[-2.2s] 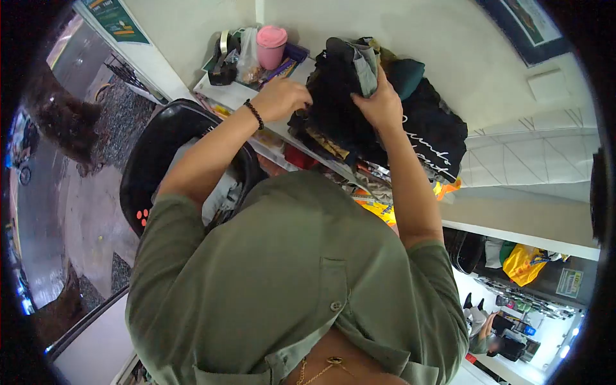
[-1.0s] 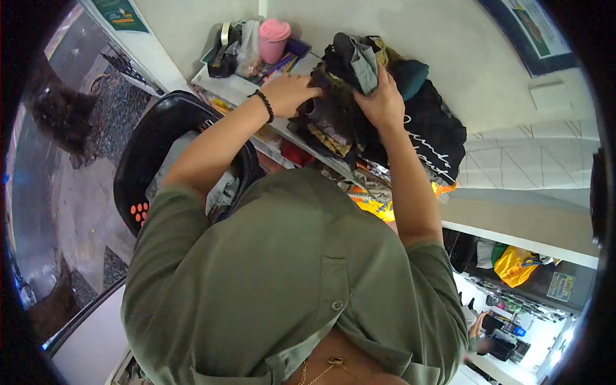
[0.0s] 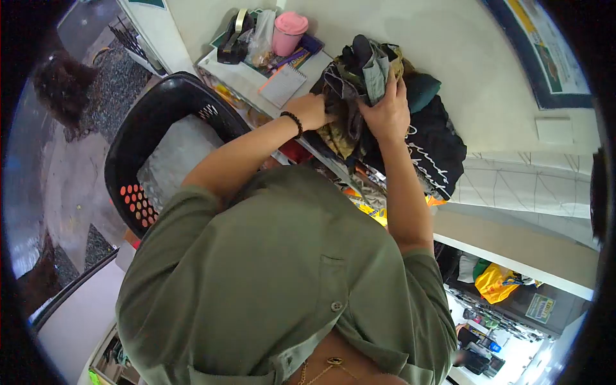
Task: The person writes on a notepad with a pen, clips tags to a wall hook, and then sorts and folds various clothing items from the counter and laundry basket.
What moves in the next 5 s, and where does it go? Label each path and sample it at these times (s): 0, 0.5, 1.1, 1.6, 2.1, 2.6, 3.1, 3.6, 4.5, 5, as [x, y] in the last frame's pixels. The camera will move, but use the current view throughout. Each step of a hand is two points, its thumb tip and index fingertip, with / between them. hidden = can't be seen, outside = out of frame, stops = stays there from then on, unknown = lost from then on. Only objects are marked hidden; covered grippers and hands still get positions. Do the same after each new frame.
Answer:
stack of folded gray, black and tan clothes: [364, 77] [361, 74] [362, 75] [362, 78] [362, 77] [362, 78] [361, 78] [361, 79] [361, 79] [381, 78]
left hand: [335, 117]/[318, 103] [324, 109]/[325, 96] [336, 96]/[335, 87] [312, 124]/[303, 119] [334, 110]/[331, 110] [320, 125]/[303, 119] [323, 129]/[314, 104] [335, 107]/[341, 105] [330, 118]/[319, 113] [435, 110]/[443, 83]
right hand: [362, 99]/[393, 63] [354, 112]/[378, 74] [349, 107]/[380, 71] [357, 106]/[388, 68] [347, 108]/[383, 70] [356, 111]/[381, 70] [356, 112]/[383, 71] [342, 112]/[376, 73] [348, 118]/[372, 77] [434, 115]/[456, 104]

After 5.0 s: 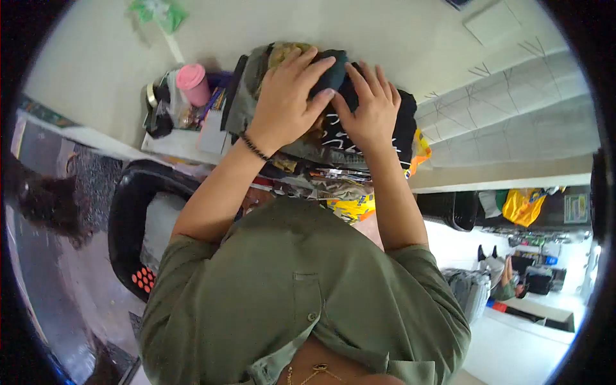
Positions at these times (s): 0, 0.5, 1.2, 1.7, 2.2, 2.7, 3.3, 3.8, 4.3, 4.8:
folded clothes topped by black shirt with white script: [366, 125] [366, 125] [407, 111] [358, 78] [362, 82] [342, 74] [318, 67] [316, 58] [321, 61] [368, 111]
blue striped shorts: hidden hidden hidden hidden [406, 132] [374, 130] [377, 100] [366, 98] [368, 101] hidden
mauve patterned shorts: hidden hidden hidden hidden hidden hidden [401, 124] [381, 114] [377, 129] hidden
left hand: [326, 90]/[318, 57] [334, 94]/[330, 60] [390, 158]/[403, 116] [348, 97]/[335, 80] [340, 115]/[329, 93] [333, 105]/[319, 78] [320, 115]/[301, 89] [322, 105]/[300, 73] [325, 110]/[300, 78] [392, 168]/[403, 133]
right hand: [334, 93]/[351, 67] [381, 144]/[394, 128] [412, 146]/[415, 128] [388, 145]/[392, 137] [375, 138]/[377, 122] [375, 124]/[386, 122] [384, 111]/[379, 103] [375, 121]/[381, 112] [390, 129]/[410, 121] [392, 125]/[382, 122]

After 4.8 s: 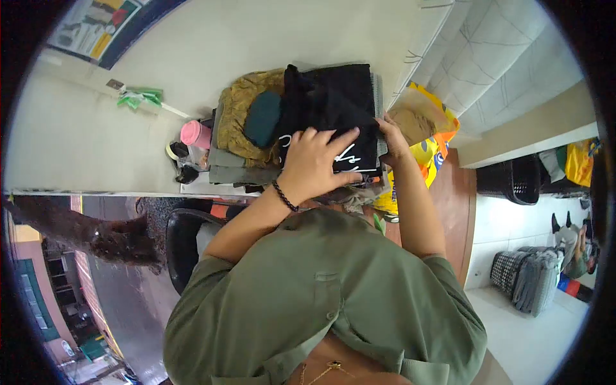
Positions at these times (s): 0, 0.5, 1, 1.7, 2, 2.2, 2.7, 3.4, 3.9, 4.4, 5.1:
folded clothes topped by black shirt with white script: [329, 116] [323, 129] [323, 129] [323, 129] [323, 129] [323, 129] [323, 129] [323, 129] [323, 129] [323, 129] hidden
large folded light gray cloth: hidden hidden hidden [200, 276] [216, 263] [210, 266] [195, 271] [161, 263] [172, 285] [138, 267] [196, 140]
left hand: [356, 175]/[358, 131] [299, 90]/[287, 66] [267, 106]/[244, 91] [226, 241]/[205, 232] [220, 270]/[202, 274] [224, 266]/[215, 276] [210, 291]/[220, 284] [200, 277]/[207, 273] [154, 291]/[153, 270] [128, 273]/[128, 249] [146, 154]/[159, 121]
right hand: [372, 116]/[369, 113] [303, 104]/[310, 67] [305, 120]/[314, 82] [301, 133]/[299, 105] [209, 220]/[196, 214] [209, 261]/[200, 247] [203, 265]/[208, 251] [157, 253]/[158, 244] [195, 268]/[181, 241] [173, 226]/[177, 186] [323, 63]/[299, 65]

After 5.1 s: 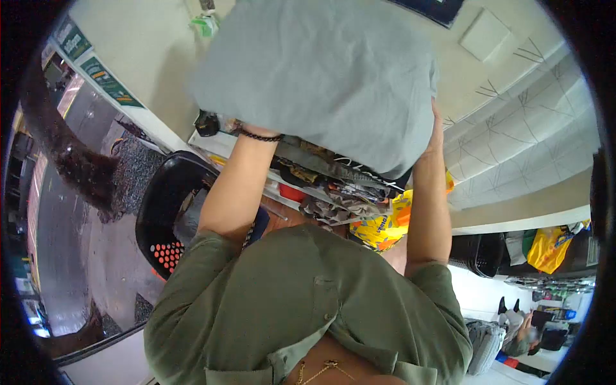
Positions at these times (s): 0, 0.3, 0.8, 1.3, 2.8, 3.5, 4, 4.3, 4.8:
large folded light gray cloth: [322, 82] [348, 128] stops
folded blue-gray garment: hidden hidden hidden hidden [203, 220] [200, 220] [190, 208] [180, 187] [312, 80]
left hand: [246, 65]/[280, 49] [282, 104]/[280, 95] [302, 72]/[287, 46] [328, 100]/[323, 82] [186, 195]/[183, 192] [222, 226]/[212, 210] [183, 212]/[185, 201] [148, 172]/[155, 149] [258, 92]/[276, 75]
right hand: [426, 92]/[401, 85] [417, 128]/[404, 132] [417, 103]/[447, 88] [379, 122]/[389, 113] [223, 222]/[218, 214] [222, 222]/[220, 218] [223, 214]/[221, 203] [188, 168]/[196, 134] [340, 105]/[320, 81]

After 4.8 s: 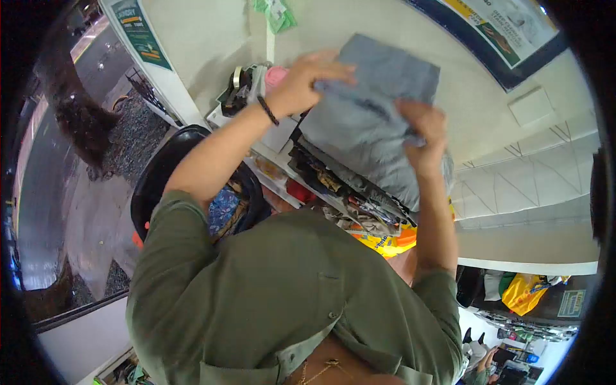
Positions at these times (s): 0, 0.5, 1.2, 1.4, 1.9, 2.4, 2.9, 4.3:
folded blue-gray garment: [375, 96] [358, 124] stops
blue floral shorts: [223, 207] [223, 207] [200, 210] [189, 177] [339, 151] [475, 173] [419, 165] [388, 163]
left hand: [322, 92]/[350, 82] [228, 169]/[240, 155] [225, 206]/[223, 194] [189, 181]/[195, 174] [233, 171]/[235, 134] [285, 186]/[286, 167] [352, 129]/[357, 104] [221, 225]/[214, 213]
right hand: [407, 136]/[401, 109] [341, 112]/[354, 86] [337, 114]/[349, 93] [277, 164]/[280, 135] [387, 113]/[388, 109] [534, 145]/[521, 137] [445, 154]/[464, 149] [277, 187]/[275, 168]

